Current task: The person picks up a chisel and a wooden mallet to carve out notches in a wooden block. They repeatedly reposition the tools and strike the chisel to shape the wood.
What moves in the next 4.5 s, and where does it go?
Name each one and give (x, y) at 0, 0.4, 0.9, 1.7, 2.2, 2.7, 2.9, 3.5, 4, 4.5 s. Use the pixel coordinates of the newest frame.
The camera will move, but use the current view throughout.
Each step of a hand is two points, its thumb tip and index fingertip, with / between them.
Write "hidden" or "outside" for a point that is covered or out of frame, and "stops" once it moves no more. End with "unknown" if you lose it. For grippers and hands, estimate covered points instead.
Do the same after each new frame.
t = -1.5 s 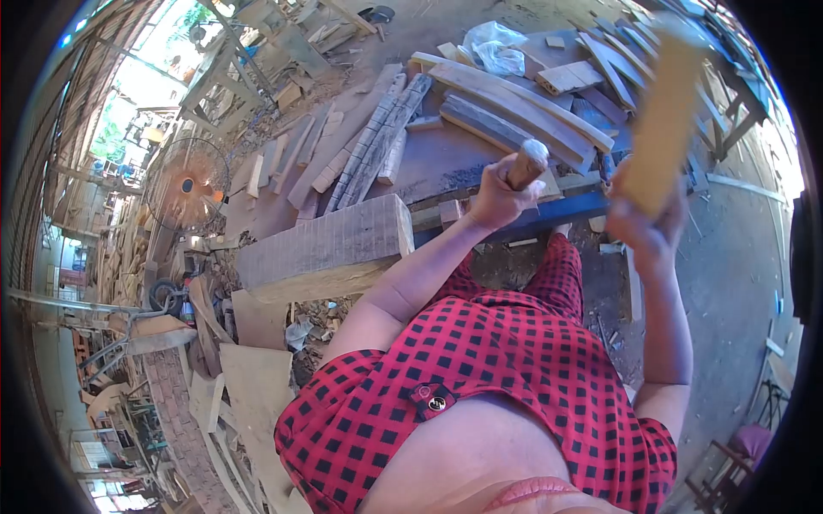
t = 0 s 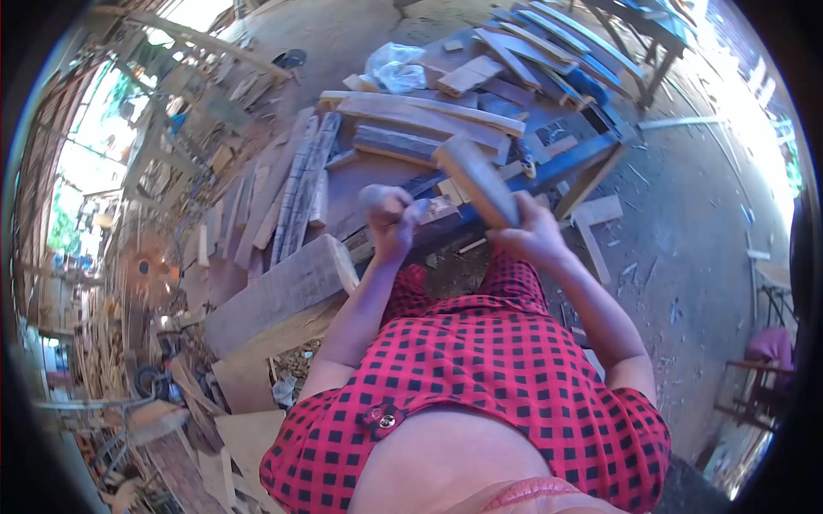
wooden-handled chisel: (388, 208) (357, 241) (349, 240) (350, 232) (355, 239) (354, 236) (354, 235) (360, 212) (390, 192) (427, 188)
wooden block mallet: (480, 184) (462, 214) (456, 214) (278, 230) (216, 228) (317, 239) (353, 170) (454, 216) (460, 207) (446, 130)
left hand: (420, 203)/(413, 208) (370, 225)/(361, 226) (366, 223)/(358, 226) (365, 222)/(360, 221) (378, 223)/(377, 219) (374, 224)/(368, 223) (376, 220)/(369, 224) (394, 202)/(383, 208) (422, 188)/(410, 196) (451, 191)/(444, 185)
right hand: (494, 235)/(506, 209) (474, 256)/(496, 231) (470, 254)/(491, 235) (320, 247)/(308, 203) (289, 254)/(275, 209) (365, 246)/(338, 203) (391, 221)/(401, 186) (460, 242)/(474, 230) (468, 228)/(476, 214) (487, 191)/(487, 138)

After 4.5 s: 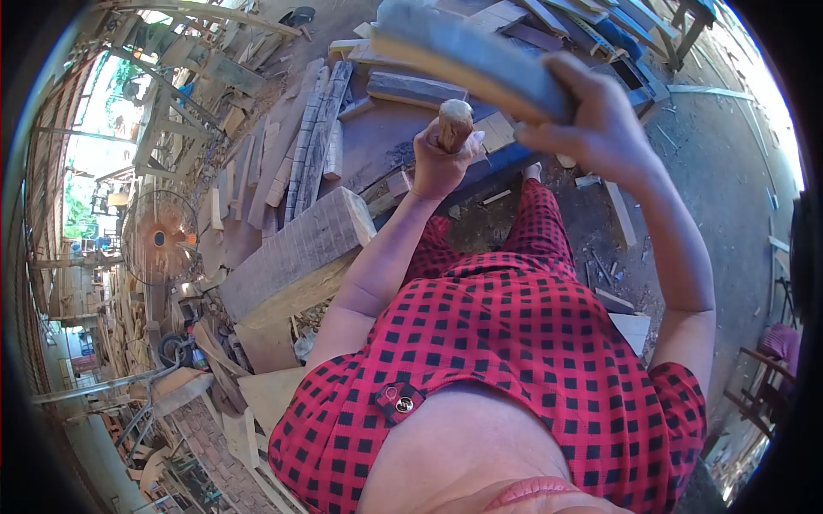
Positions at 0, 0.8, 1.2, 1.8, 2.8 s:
wooden-handled chisel: (451, 134) (446, 133) (399, 143) (365, 182) (373, 179)
wooden block mallet: (473, 64) (501, 44) (480, 113) (478, 165) (359, 125)
left hand: (478, 138)/(470, 131) (473, 139)/(465, 130) (436, 138)/(424, 141) (390, 163)/(381, 167) (398, 160)/(390, 167)
right hand: (525, 136)/(523, 76) (539, 149)/(549, 86) (507, 181)/(512, 141) (498, 204)/(514, 182) (427, 172)/(417, 121)

